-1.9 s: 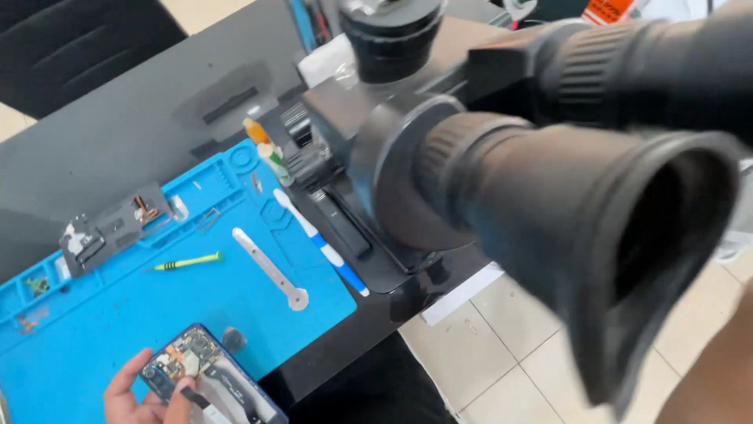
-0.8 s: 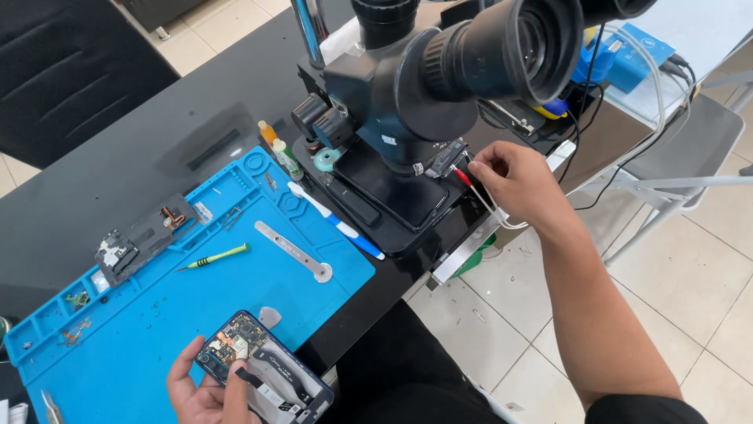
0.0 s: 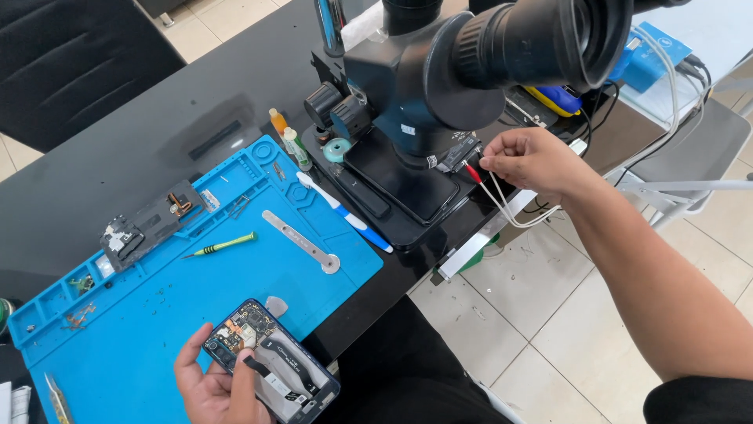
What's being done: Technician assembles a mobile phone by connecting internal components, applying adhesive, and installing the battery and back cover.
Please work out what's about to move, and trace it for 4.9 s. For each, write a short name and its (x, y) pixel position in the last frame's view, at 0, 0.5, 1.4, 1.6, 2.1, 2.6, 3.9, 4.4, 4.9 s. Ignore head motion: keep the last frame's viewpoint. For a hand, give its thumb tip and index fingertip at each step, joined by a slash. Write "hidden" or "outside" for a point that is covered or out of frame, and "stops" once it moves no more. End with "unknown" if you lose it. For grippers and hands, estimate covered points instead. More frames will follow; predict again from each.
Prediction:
opened blue smartphone: (271, 363) (272, 365) (273, 367) (272, 366) (274, 366) (275, 365) (208, 382) (96, 336) (154, 340)
black phone battery: (460, 152) (460, 152) (460, 152) (460, 152) (460, 152) (460, 152) (480, 256) (133, 254) (149, 260)
white lead with black clip: (484, 158) (514, 225) hidden hidden hidden hidden hidden hidden hidden
white lead with red clip: (473, 173) (473, 173) (471, 173) (472, 173) (471, 176) (545, 227) hidden hidden hidden
left hand: (246, 346)/(204, 330) (245, 348)/(205, 332) (246, 351)/(207, 332) (246, 352)/(208, 331) (246, 352)/(207, 331) (248, 349)/(210, 329) (188, 363)/(186, 335) (68, 314)/(54, 293) (141, 315)/(140, 290)
right hand: (481, 164)/(484, 167) (519, 235)/(518, 233) (472, 176)/(477, 184) (473, 177)/(476, 185) (473, 180)/(476, 187) (515, 224)/(502, 221) (499, 261)/(475, 213) (135, 249)/(118, 221) (159, 259)/(136, 236)

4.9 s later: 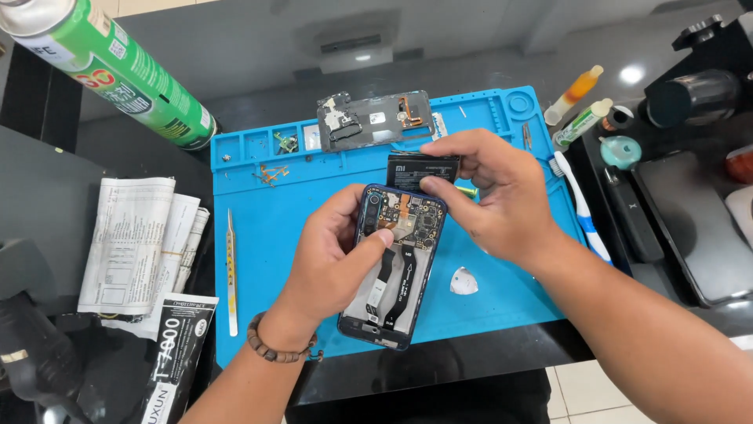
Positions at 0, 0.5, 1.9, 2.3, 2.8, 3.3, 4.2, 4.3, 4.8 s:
opened blue smartphone: (393, 267) (399, 269) (396, 270) (402, 273) (392, 259) (387, 248) (343, 199) stops
black phone battery: (421, 177) (426, 186) (428, 197) (432, 202) (412, 181) (405, 167) (425, 215) (426, 217) (427, 209)
left hand: (391, 233)/(402, 205) (396, 234)/(410, 208) (396, 240)/(410, 218) (398, 248)/(414, 227) (382, 232)/(398, 206) (377, 221)/(388, 192) (327, 185)/(312, 155) (329, 189)/(313, 159) (329, 192)/(314, 163)
right hand: (423, 180)/(427, 144) (437, 157)/(423, 172) (444, 177)/(430, 175) (436, 181)/(424, 182) (441, 172)/(429, 171) (430, 173)/(419, 152) (441, 190)/(431, 202) (438, 191)/(422, 201) (443, 181)/(428, 187)

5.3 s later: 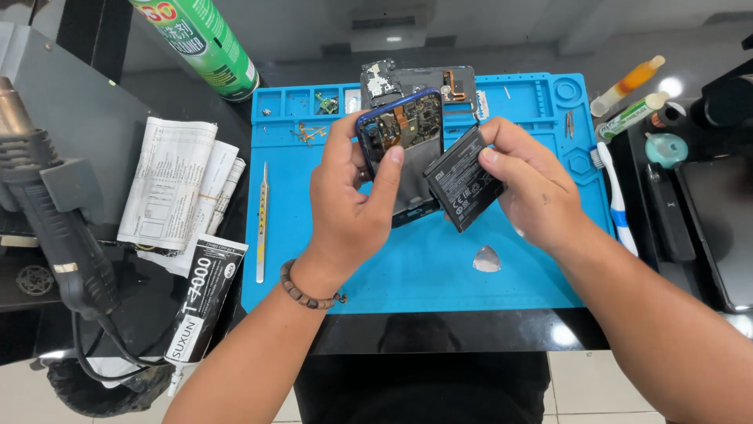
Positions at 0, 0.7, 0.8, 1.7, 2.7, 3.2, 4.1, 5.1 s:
opened blue smartphone: (405, 155) (404, 148) (406, 152) (400, 154) (414, 155) (415, 156) (424, 174) (429, 181)
black phone battery: (466, 179) (467, 139) (469, 140) (421, 181) (422, 179) (423, 181) (430, 196) (434, 207)
left hand: (392, 147)/(385, 116) (388, 160)/(376, 128) (394, 163)/(383, 131) (387, 144)/(390, 121) (400, 166)/(404, 124) (401, 166)/(408, 126) (427, 167)/(414, 118) (426, 177)/(418, 126)
right hand: (487, 154)/(469, 161) (487, 142)/(499, 122) (485, 141)/(497, 123) (454, 173)/(456, 170) (450, 172)/(453, 159) (453, 165)/(457, 158) (472, 148)/(450, 146) (458, 165)/(450, 151)

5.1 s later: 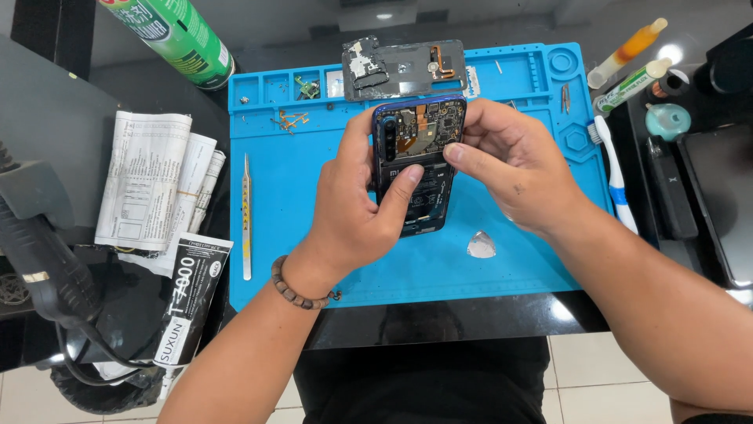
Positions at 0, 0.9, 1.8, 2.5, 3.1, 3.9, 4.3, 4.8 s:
left hand: (411, 163)/(399, 108) (421, 173)/(402, 115) (420, 170)/(404, 115) (431, 179)/(406, 102) (443, 180)/(408, 106) (440, 177)/(411, 109) (439, 179)/(411, 112) (439, 183)/(410, 110)
right hand: (446, 149)/(436, 134) (446, 153)/(430, 132) (437, 162)/(424, 129) (440, 160)/(427, 131) (439, 165)/(423, 126) (438, 159)/(421, 127) (442, 165)/(421, 134) (441, 167)/(421, 133)

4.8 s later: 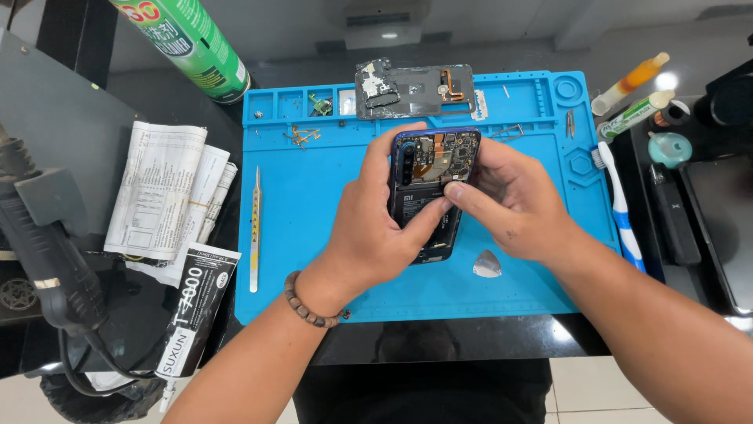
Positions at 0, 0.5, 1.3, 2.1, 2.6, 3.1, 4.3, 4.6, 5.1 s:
opened blue smartphone: (431, 196) (431, 196) (449, 184) (454, 191) (456, 195) (458, 202) (372, 269) (366, 265) (366, 265)
black phone battery: (425, 218) (426, 218) (442, 207) (447, 214) (451, 219) (455, 226) (396, 265) stops
left hand: (449, 203)/(423, 131) (449, 205)/(423, 129) (439, 207)/(429, 120) (449, 207)/(436, 131) (449, 212)/(440, 138) (447, 213)/(437, 132) (333, 307)/(320, 272) (338, 301)/(324, 270) (338, 302)/(326, 269)
right hand: (451, 187)/(432, 153) (451, 185)/(433, 151) (462, 163)/(447, 138) (448, 178)/(451, 143) (448, 178)/(450, 150) (451, 178)/(449, 143) (408, 307)/(386, 250) (403, 306)/(376, 250) (411, 126)/(395, 51)

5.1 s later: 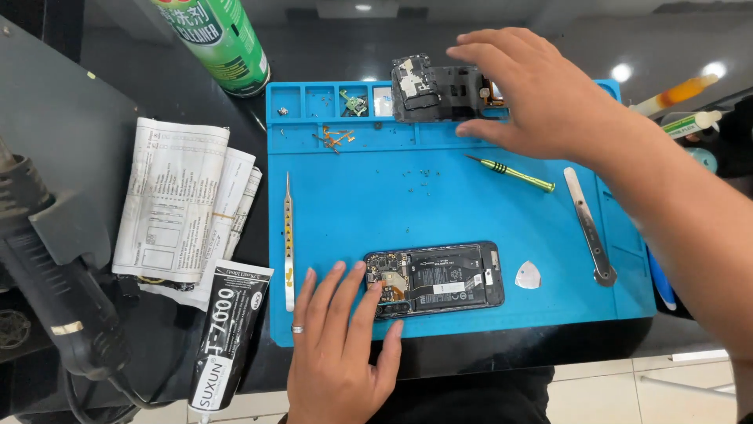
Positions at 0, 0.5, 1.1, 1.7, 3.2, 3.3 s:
black motherboard cover plate: (415, 85) (419, 86) (424, 86) (388, 363) (416, 365) (396, 336)
phone back cover with orange flex cable: (453, 93) (453, 93) (453, 93) (453, 93) (447, 301) (408, 264)
left hand: (400, 322)/(384, 286) (393, 324)/(377, 291) (393, 320)/(375, 289) (382, 389)/(373, 353) (403, 362)/(415, 361) (389, 345)/(402, 338)
right hand: (464, 132)/(453, 50) (430, 121)/(413, 56) (429, 128)/(425, 62) (436, 325)/(397, 251) (497, 345)/(454, 242) (479, 320)/(448, 227)

